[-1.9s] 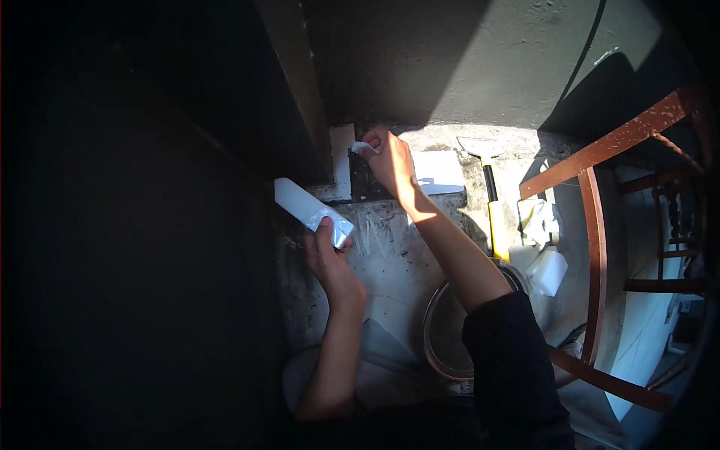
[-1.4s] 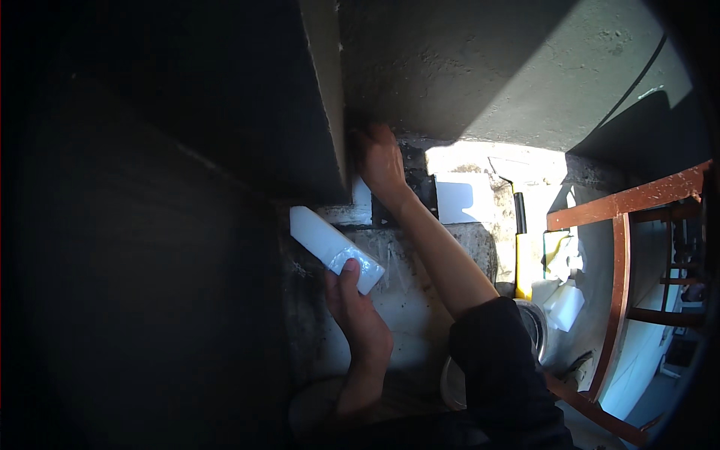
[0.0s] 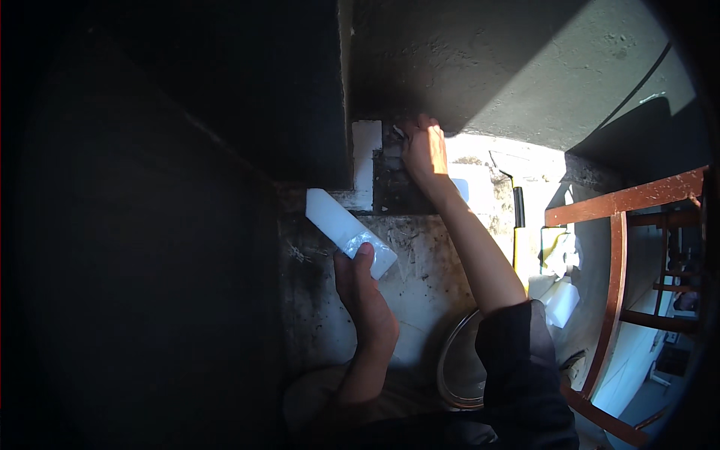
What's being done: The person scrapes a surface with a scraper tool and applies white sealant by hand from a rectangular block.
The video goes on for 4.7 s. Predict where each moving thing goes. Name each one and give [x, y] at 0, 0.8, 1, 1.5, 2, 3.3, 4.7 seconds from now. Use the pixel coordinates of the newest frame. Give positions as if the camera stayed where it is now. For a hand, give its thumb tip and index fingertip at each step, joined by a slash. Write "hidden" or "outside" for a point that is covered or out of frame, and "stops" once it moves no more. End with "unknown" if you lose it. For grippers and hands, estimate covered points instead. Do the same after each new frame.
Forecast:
small white sponge piece: [399, 133] hidden hidden hidden [461, 186] [491, 345] hidden
left hand: [363, 249]/[361, 240] [363, 249]/[361, 239] [363, 249]/[362, 239] [365, 248]/[358, 237] [356, 247]/[351, 234] [347, 239]/[351, 232] [347, 240]/[351, 231]
right hand: [407, 136]/[400, 125] [370, 137]/[365, 128] [367, 138]/[369, 135] [377, 135]/[377, 129] [474, 194]/[467, 175] [491, 343]/[492, 344] [492, 340]/[497, 324]

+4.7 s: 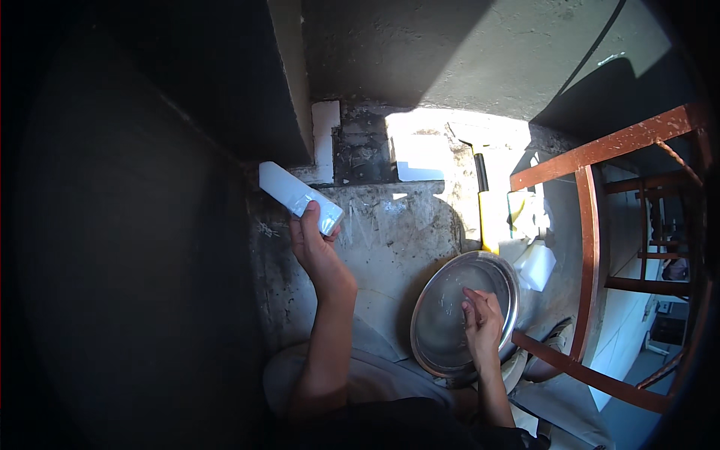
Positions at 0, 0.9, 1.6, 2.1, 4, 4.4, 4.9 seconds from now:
white rectangular sponge block: [300, 197] hidden [304, 197] [298, 196] [380, 203] [409, 206] [409, 196]
small white sponge piece: hidden [465, 305] [470, 308] hidden [550, 267] hidden hidden
right hand: [468, 307]/[471, 290] [466, 307]/[466, 305] [475, 304]/[474, 306] [485, 292]/[478, 286] [542, 277]/[554, 267] [509, 284]/[517, 265] [425, 236]/[426, 199]

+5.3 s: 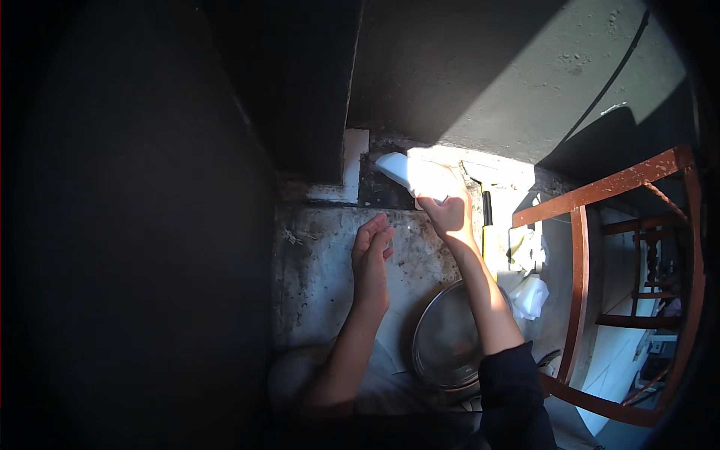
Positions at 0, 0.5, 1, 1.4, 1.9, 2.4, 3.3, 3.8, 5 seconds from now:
white rectangular sponge block: [412, 175] [375, 150] [373, 146] [370, 144] [368, 170] [374, 160] [368, 204] [372, 179] [370, 209]
left hand: [387, 230]/[383, 217] [372, 221]/[371, 212] [379, 223]/[376, 214] [380, 222]/[377, 212] [380, 223]/[377, 214] [382, 224]/[378, 215] [350, 232]/[345, 224] stops
right hand: [420, 195]/[428, 172] [379, 163]/[378, 135] [374, 157]/[374, 132] [375, 155]/[372, 129] [372, 182]/[368, 159] [378, 171]/[378, 146] [374, 213]/[371, 185] [376, 194]/[376, 167] [378, 220]/[373, 190]

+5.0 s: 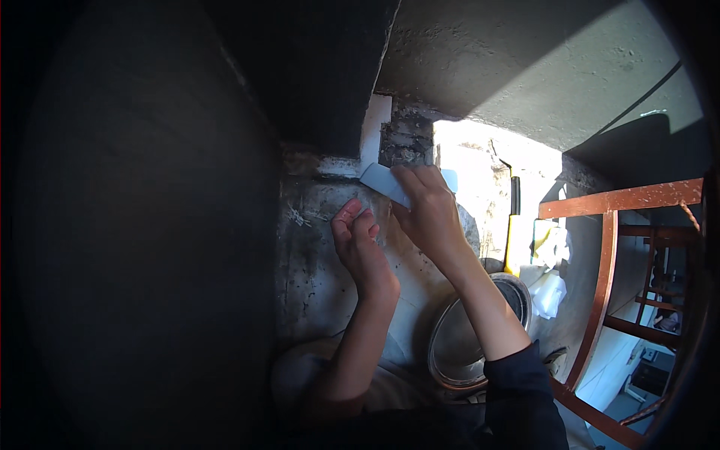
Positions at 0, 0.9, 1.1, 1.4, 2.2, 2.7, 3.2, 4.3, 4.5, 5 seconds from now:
white rectangular sponge block: [393, 187] [393, 178] [393, 169] [392, 170] [438, 219] [311, 213] hidden hidden [302, 210] [299, 210]
yellow and black scraper: [515, 215] [515, 215] [515, 215] [515, 215] [515, 215] [522, 212] [481, 199] [470, 183] [477, 182] [471, 176]
left hand: [363, 213]/[356, 202] [366, 214]/[359, 203] [367, 212]/[361, 202] [374, 214]/[367, 202] [448, 236]/[446, 222] [325, 220]/[322, 195] unknown
right hand: [401, 199]/[397, 165] [402, 197]/[398, 164] [399, 188]/[398, 155] [397, 191]/[397, 157] [507, 235]/[486, 219] [521, 233]/[530, 228] [494, 220]/[496, 197] [485, 200]/[479, 175] [490, 197]/[483, 175] [486, 193]/[477, 165]

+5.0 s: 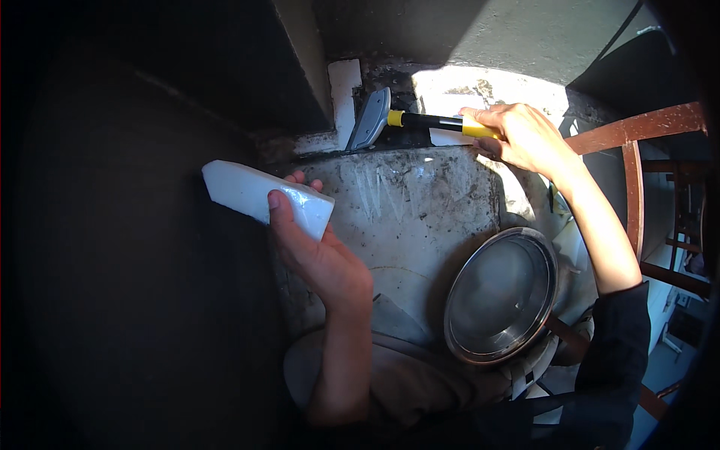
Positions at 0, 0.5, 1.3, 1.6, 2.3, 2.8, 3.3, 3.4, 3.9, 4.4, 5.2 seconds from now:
white rectangular sponge block: [268, 198] [278, 193] [270, 196] [271, 194] [274, 193] [275, 193] [280, 188] [275, 191] stops
yellow and black scraper: [465, 125] [476, 123] [458, 125] [468, 125] [475, 144] [476, 140] [478, 139] [464, 143] [477, 138] [467, 136] [467, 131]
left hand: [272, 200]/[273, 186] [282, 194]/[281, 186] [271, 197]/[277, 187] [275, 194]/[276, 184] [275, 194]/[275, 185] [277, 194]/[279, 183] [286, 188]/[285, 179] [279, 191]/[280, 181] [277, 194]/[279, 183] unknown
right hand: [485, 140]/[468, 112] [497, 132]/[480, 113] [477, 139]/[465, 117] [493, 138]/[476, 119] [493, 163]/[489, 142] [492, 151]/[485, 134] [496, 159]/[482, 123] [491, 162]/[476, 127] [496, 153]/[481, 121] [494, 153]/[480, 124] [491, 145]/[475, 119]

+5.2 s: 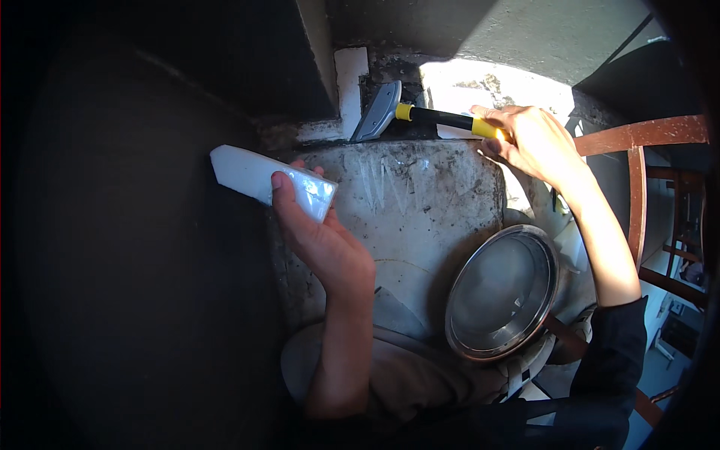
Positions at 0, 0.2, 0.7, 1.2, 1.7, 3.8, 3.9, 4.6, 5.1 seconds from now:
yellow and black scraper: [474, 125] [473, 123] [485, 125] [472, 124] [489, 126] [419, 235] [418, 235] [416, 234] [409, 226]
right hand: [498, 140]/[483, 113] [496, 141]/[483, 111] [503, 141]/[494, 121] [501, 136]/[492, 119] [504, 138]/[496, 117] [420, 277]/[432, 224] [419, 278]/[432, 225] [414, 276]/[427, 225] [414, 272]/[426, 220]

